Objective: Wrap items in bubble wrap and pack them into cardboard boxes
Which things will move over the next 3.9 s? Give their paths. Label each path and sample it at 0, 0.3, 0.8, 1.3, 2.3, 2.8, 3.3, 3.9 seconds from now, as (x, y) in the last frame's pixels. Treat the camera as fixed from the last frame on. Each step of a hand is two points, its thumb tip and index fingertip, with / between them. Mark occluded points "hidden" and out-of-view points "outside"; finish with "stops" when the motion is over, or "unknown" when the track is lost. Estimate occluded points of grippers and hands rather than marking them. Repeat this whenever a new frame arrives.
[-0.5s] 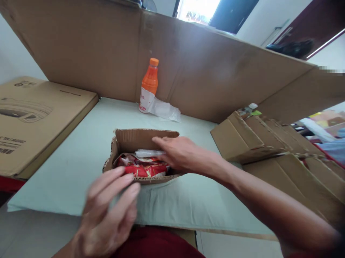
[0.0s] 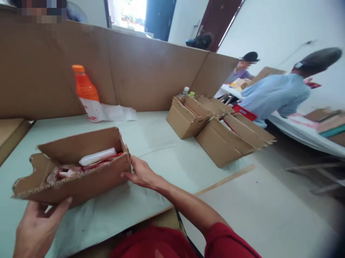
open cardboard box with red snack packets: (75, 171) (154, 156) (162, 157) (215, 149) (217, 146) (214, 147) stops
piece of bubble wrap: (98, 156) (98, 156) (98, 156) (98, 156) (98, 156) (98, 156) (98, 156) (212, 147)
piece of bubble wrap: hidden hidden (237, 131) (237, 131) (237, 131) (231, 127) (230, 127) (201, 159)
left hand: (73, 190)/(61, 175) (133, 171)/(128, 158) (145, 173)/(138, 173) (198, 174)/(195, 156) (200, 159)/(197, 146) (192, 173)/(193, 166) (192, 172)/(193, 170) (210, 156)/(197, 150)
right hand: (122, 174)/(121, 156) (172, 173)/(172, 167) (184, 181)/(189, 150) (215, 165)/(236, 161) (245, 159)/(236, 158) (237, 137)/(229, 135) (228, 138)/(227, 141) (224, 137)/(222, 139)

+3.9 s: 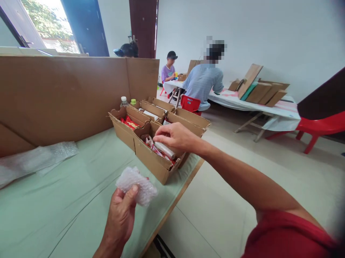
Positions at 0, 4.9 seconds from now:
right hand: (152, 148)/(154, 148) (152, 112)/(152, 114)

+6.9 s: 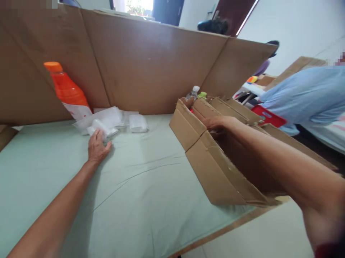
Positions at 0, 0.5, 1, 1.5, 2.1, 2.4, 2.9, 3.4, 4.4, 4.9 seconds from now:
open cardboard box with red snack packets: (226, 172) (226, 172) (226, 172) (226, 172) (226, 172) (226, 172) (226, 165) (163, 180) (96, 167) (92, 174)
piece of bubble wrap: (101, 129) (99, 129) (98, 129) (97, 129) (100, 128) (98, 129) (93, 130) stops
small roll of bubble wrap: hidden hidden hidden (150, 80) (125, 120) (128, 121) stops
left hand: (109, 142)/(102, 130) (109, 142)/(104, 130) (108, 142)/(104, 131) (108, 142)/(101, 129) (110, 142)/(105, 130) (108, 141)/(103, 129) (116, 159)/(115, 146) (90, 233)/(95, 210) (60, 200)/(56, 187) unknown

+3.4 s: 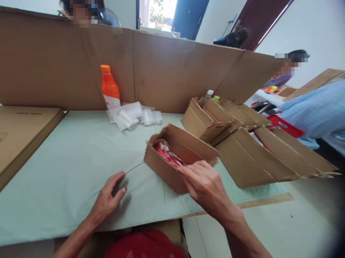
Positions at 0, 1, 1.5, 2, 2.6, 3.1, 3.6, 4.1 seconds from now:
open cardboard box with red snack packets: (181, 158) (125, 145) (120, 151) (116, 156) (105, 149) (112, 154) (116, 142) (124, 127)
piece of bubble wrap: (124, 120) (124, 120) (124, 120) (159, 128) (165, 139) stops
piece of bubble wrap: hidden hidden hidden hidden hidden (153, 109) (166, 124) (166, 124)
left hand: (123, 188)/(125, 175) (107, 160)/(101, 154) unknown
right hand: (183, 172)/(177, 175) (150, 165)/(146, 152) (136, 123)/(135, 118) (170, 132)/(172, 133) (140, 135)/(136, 126) (151, 116)/(149, 120) (149, 154)/(142, 144) (150, 141)/(147, 131)

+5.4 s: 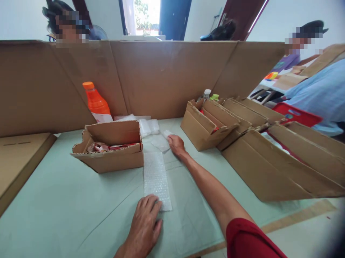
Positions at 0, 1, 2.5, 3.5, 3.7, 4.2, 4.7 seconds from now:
piece of bubble wrap: (156, 179) (151, 216) (164, 183) (166, 168) (164, 174) (163, 185) (161, 204)
piece of bubble wrap: (161, 142) (166, 166) (170, 158) (168, 156) (165, 162) (163, 176) (160, 202)
left hand: (154, 220)/(163, 206) outside (155, 212)/(163, 210) (152, 193)/(164, 181) (154, 201)/(161, 186) (156, 197)/(159, 185) (152, 212)/(157, 194)
right hand: (169, 139)/(166, 140) (167, 194)/(164, 194) (175, 178)/(169, 171) (171, 190)/(167, 188) (174, 194)/(167, 193) (171, 216)/(163, 206) (170, 212)/(164, 202)

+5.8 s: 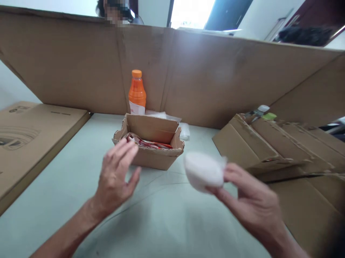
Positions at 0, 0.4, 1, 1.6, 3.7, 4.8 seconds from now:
open cardboard box with red snack packets: (151, 143) (146, 142) (149, 143) (121, 186) (55, 109) (55, 109)
open cardboard box with red and yellow snack bags: (248, 145) (248, 145) (248, 145) (248, 145) (248, 145) (151, 185)
piece of bubble wrap: (204, 172) (149, 133) (149, 137) (149, 137) hidden hidden
piece of bubble wrap: (204, 172) (149, 133) (149, 137) (149, 137) hidden hidden
left hand: (137, 168)/(141, 147) (123, 160)/(133, 142) (124, 153)/(118, 138) (97, 239)/(84, 210) (102, 157)/(92, 147) (138, 225)/(130, 203)
right hand: (207, 183)/(206, 179) (153, 135)/(155, 136) (171, 165)/(172, 149) (156, 181)/(154, 167) (108, 163)/(103, 159) (233, 252)/(222, 228)

